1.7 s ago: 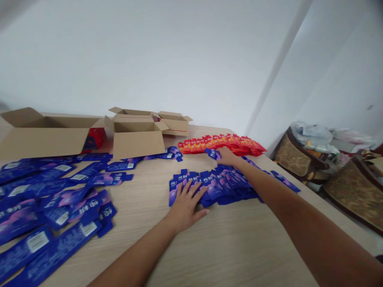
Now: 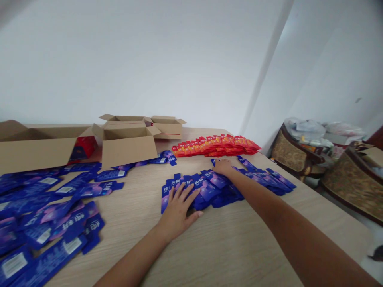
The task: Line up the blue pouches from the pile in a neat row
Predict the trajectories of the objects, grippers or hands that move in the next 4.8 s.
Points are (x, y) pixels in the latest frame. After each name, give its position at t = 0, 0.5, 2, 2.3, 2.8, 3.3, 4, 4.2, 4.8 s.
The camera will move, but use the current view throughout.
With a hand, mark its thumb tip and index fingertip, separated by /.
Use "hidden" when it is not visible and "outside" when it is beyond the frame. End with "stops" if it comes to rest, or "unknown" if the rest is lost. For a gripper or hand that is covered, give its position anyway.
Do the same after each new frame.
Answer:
blue pouch: (215, 163) (215, 165) hidden (217, 160) (239, 171) (257, 172) (245, 184) (243, 190) (175, 192)
left hand: (199, 214)/(200, 191) (215, 192)/(210, 174) (214, 208)/(221, 190) (214, 208)/(220, 191) (214, 206)/(221, 189) (217, 206)/(221, 188) (213, 196)/(215, 180) (199, 183)/(200, 172) (154, 182)/(161, 181)

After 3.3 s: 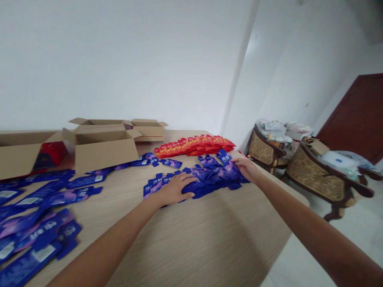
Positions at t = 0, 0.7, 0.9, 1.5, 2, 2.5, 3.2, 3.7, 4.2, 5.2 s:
blue pouch: (171, 163) (171, 163) (171, 163) (171, 163) (171, 163) (168, 165) (168, 156) (166, 170) (169, 171) hidden
blue pouch: (228, 164) (219, 176) (216, 181) (156, 189) hidden hidden hidden hidden hidden hidden
left hand: (194, 196)/(198, 180) (190, 187)/(192, 175) (177, 177)/(180, 169) (135, 182)/(143, 181) (146, 189)/(148, 183) (142, 189)/(143, 184) (138, 188)/(144, 186) (139, 188)/(141, 183) (147, 193)/(143, 183) (156, 194)/(159, 187)
right hand: (236, 164)/(230, 162) (222, 172)/(216, 169) (218, 177)/(211, 174) (163, 187)/(156, 186) (176, 164)/(175, 164) (173, 169)/(175, 164) (173, 157)/(173, 159) (168, 169)/(169, 173) (168, 166)/(171, 166) unknown

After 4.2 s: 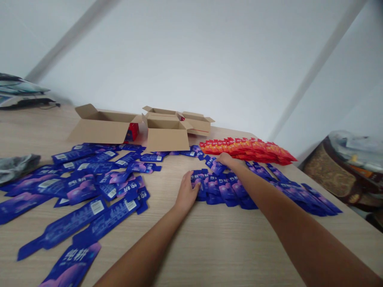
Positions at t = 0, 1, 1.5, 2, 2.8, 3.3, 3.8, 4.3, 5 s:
blue pouch: hidden hidden hidden hidden hidden (254, 163) (255, 163) (256, 163) (258, 172)
left hand: (199, 182)/(195, 172) (209, 187)/(210, 181) (212, 189)/(213, 181) (216, 193)/(215, 182) (213, 188)/(214, 177) (211, 187)/(211, 176) (210, 187)/(211, 177) (211, 187)/(212, 177) (213, 185)/(214, 177)

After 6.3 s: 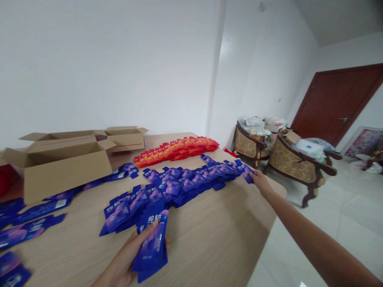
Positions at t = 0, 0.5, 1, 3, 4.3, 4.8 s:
blue pouch: (231, 184) (233, 168) hidden hidden hidden hidden
blue pouch: (151, 240) (165, 237) (196, 198) hidden hidden hidden
blue pouch: (153, 257) (167, 255) (182, 217) hidden hidden hidden
blue pouch: (209, 161) (209, 161) (209, 161) (209, 161) (195, 154) (208, 169)
left hand: (161, 223)/(164, 231) (168, 225)/(173, 228) (190, 198)/(188, 195) (173, 222)/(177, 225) (172, 224)/(176, 225) (171, 226)/(176, 227)

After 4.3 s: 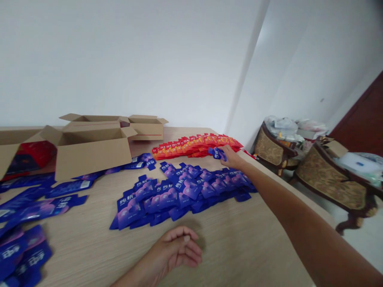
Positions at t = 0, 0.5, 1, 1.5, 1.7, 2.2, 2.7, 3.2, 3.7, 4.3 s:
blue pouch: (218, 154) (232, 175) (233, 179) hidden hidden hidden hidden hidden hidden hidden
blue pouch: hidden hidden hidden (205, 175) (205, 174) (216, 171) (229, 181) (222, 184) stops
left hand: (192, 238)/(196, 239) (191, 240)/(196, 242) (190, 245)/(195, 244) (190, 245)/(195, 243) (190, 245)/(194, 244) (189, 246)/(194, 245) stops
right hand: (223, 161)/(219, 148) (228, 177)/(235, 173) (228, 183)/(234, 176) (205, 176)/(209, 170) (202, 177)/(207, 170) (219, 166)/(219, 164) (236, 182)/(233, 176) (225, 183)/(228, 184) (227, 196)/(228, 189) (228, 195)/(229, 187)

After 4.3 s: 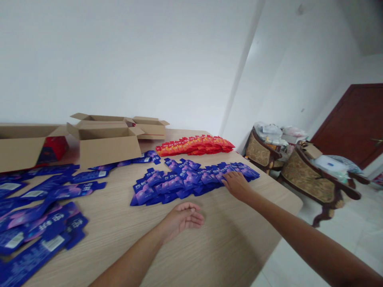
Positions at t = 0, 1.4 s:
right hand: (222, 180)/(223, 175) (220, 172)/(222, 176)

